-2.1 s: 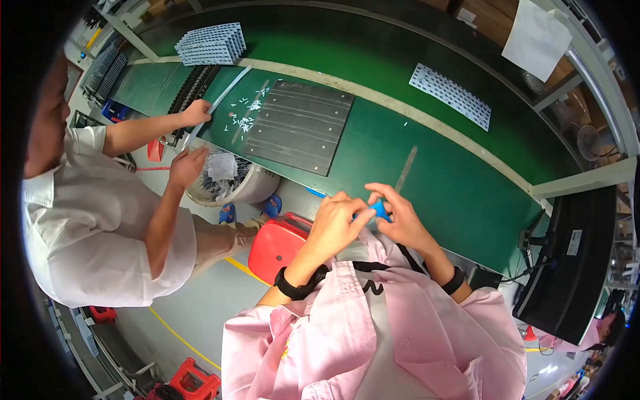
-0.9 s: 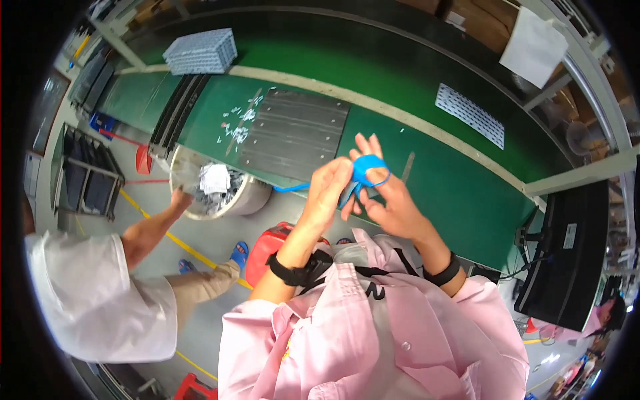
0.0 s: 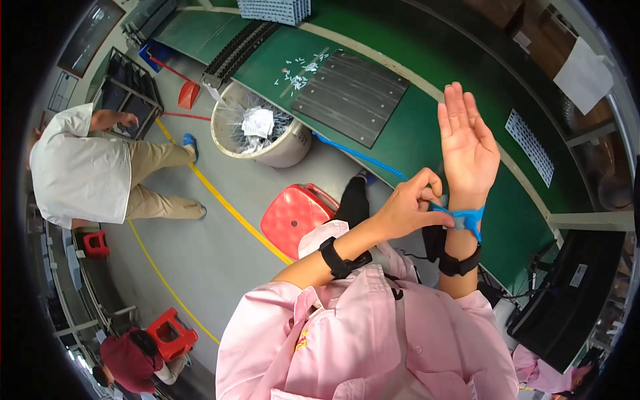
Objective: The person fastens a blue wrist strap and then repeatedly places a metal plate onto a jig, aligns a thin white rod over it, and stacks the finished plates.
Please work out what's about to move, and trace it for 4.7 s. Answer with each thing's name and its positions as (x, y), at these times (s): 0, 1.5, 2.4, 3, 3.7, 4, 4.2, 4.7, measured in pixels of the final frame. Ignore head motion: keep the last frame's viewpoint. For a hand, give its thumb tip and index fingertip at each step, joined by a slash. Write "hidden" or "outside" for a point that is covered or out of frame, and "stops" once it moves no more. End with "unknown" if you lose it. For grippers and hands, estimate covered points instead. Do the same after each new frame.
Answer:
white perforated keyboard plate: hidden (293, 7) (354, 84) (373, 78) (420, 85) (418, 82) (414, 85) (456, 109)
black slotted jig: (350, 97) (350, 97) (350, 97) (350, 97) (376, 90) (385, 88) (384, 90) (386, 98)
left hand: (450, 208)/(441, 208) (281, 8)/(283, 9) (338, 80)/(345, 69) (329, 120)/(342, 102) unknown
right hand: (477, 117)/(477, 94) (393, 114)/(392, 116) (388, 95)/(392, 92) (404, 103)/(407, 104) (439, 121)/(443, 125) (439, 119)/(442, 122) (437, 120)/(441, 123) (461, 148)/(466, 153)

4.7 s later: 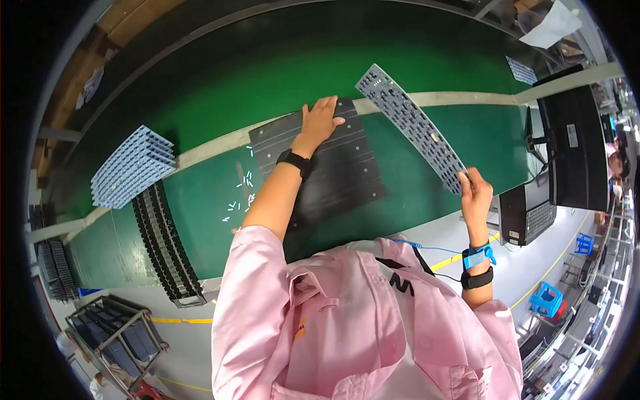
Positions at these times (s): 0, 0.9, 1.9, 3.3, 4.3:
white perforated keyboard plate: (417, 125) (350, 111) (314, 171) (326, 141) (316, 163)
black slotted jig: (318, 162) (332, 165) (335, 160) stops
left hand: (341, 119)/(334, 97) (360, 137)/(356, 111) (338, 206)/(339, 184) (291, 139)/(284, 123) (224, 228)/(210, 219)
right hand: (461, 170)/(465, 168) (421, 150)/(422, 147) (374, 156)/(374, 151) (359, 112)/(362, 103) (369, 140)/(375, 136)

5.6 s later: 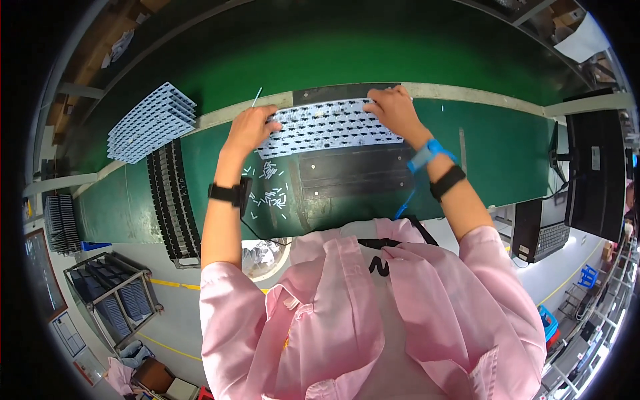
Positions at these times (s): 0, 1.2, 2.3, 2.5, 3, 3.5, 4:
white perforated keyboard plate: (328, 126) (392, 38) (464, 39) stops
white perforated keyboard plate: hidden (141, 121) (299, 136) (346, 127) (348, 119) (346, 120) (343, 106)
left hand: (278, 124)/(277, 111) (156, 146)/(143, 131) (331, 126)/(334, 116) (309, 129)/(310, 117) (307, 117)/(306, 111) (305, 120)/(303, 116) (306, 100)/(309, 87)
right hand: (366, 107)/(374, 103) (392, 53)/(392, 54) (376, 130)/(379, 121) (402, 122)/(408, 120) (400, 109)/(403, 105) (399, 112)/(404, 108) (393, 94)/(396, 82)

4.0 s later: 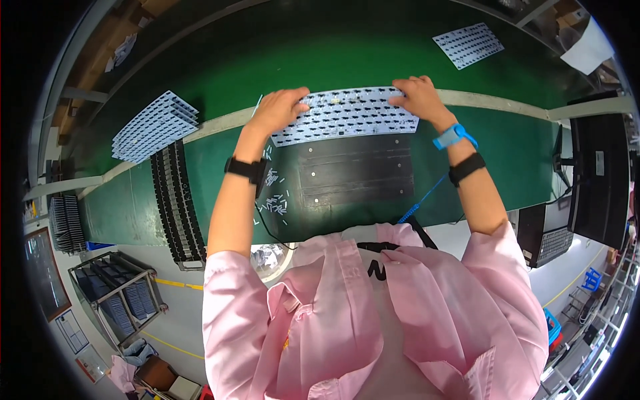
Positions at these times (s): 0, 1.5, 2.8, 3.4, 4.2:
white perforated keyboard plate: (343, 113) (342, 124) (321, 134) (327, 112) (326, 81)
left hand: (306, 107)/(309, 94) (228, 216)/(223, 211) (282, 139)/(279, 132) (301, 106)/(294, 95) (289, 93)/(285, 75)
right hand: (394, 100)/(397, 88) (408, 120)/(415, 113) (378, 124)/(383, 121) (366, 90)/(365, 80) (390, 95)/(396, 92)

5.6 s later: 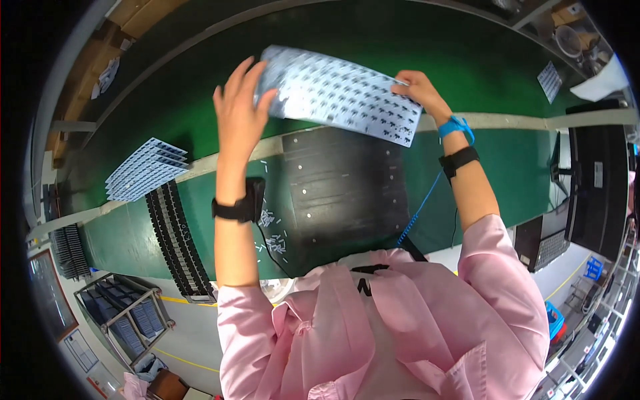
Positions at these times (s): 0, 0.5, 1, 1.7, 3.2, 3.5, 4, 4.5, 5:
white perforated keyboard plate: (340, 94) (525, 93) stops
white perforated keyboard plate: hidden (147, 160) (201, 152) (449, 173) (336, 158) (338, 162) (336, 140) (337, 136) (382, 122)
thin white strip: hidden hidden hidden hidden hidden hidden hidden (321, 180) (249, 179)
left hand: (269, 87)/(265, 65) (152, 191)/(142, 173) (170, 179)/(169, 169) (407, 166)/(413, 163) (307, 167)/(300, 156) (308, 167)/(304, 160) (311, 129)/(305, 115) (262, 144)/(256, 125) (239, 204)/(237, 203)
right hand: (391, 93)/(394, 92) (436, 59)/(439, 52) (420, 137)/(419, 126) (507, 190)/(509, 191) (396, 151)/(397, 143) (397, 154)/(398, 145) (377, 120)/(378, 103) (402, 144)/(409, 132) (449, 149)/(457, 143)

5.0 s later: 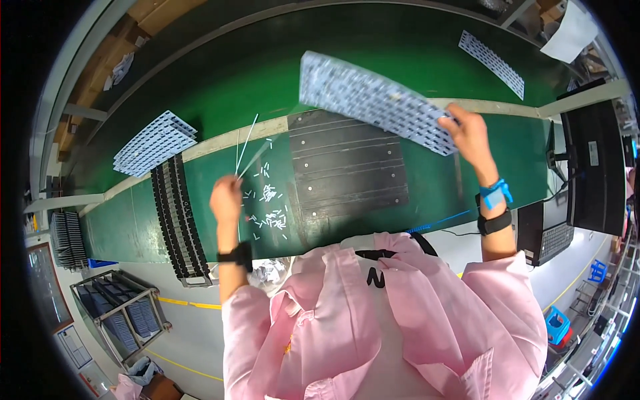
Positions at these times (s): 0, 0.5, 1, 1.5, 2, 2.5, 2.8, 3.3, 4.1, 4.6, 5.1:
white perforated keyboard plate: (378, 99) (331, 136) (314, 138) (314, 135) (318, 128) (307, 127) (306, 137) (303, 142) (319, 89) (395, 50) (394, 38)
white perforated keyboard plate: hidden hidden hidden hidden hidden hidden hidden hidden hidden (154, 141) (190, 118)
thin white strip: (252, 161) (242, 165) (230, 170) stops
left hand: (241, 184)/(239, 182) (270, 145)/(264, 124) (269, 146)/(268, 140) (295, 139)/(288, 129) (296, 124)/(291, 112) (281, 125)/(279, 112) (281, 140)/(277, 135) (281, 148)/(277, 143) (277, 82)/(273, 64) (158, 161)/(149, 144) (162, 135)/(163, 128)
right hand: (441, 118)/(448, 113) (382, 124)/(386, 119) (362, 127)/(366, 122) (356, 123)/(358, 116) (354, 105)/(355, 98) (347, 115)/(351, 110) (343, 129)/(348, 125) (344, 132)/(351, 131) (358, 78)/(362, 76) (411, 71)/(416, 72) (402, 82)/(400, 74)

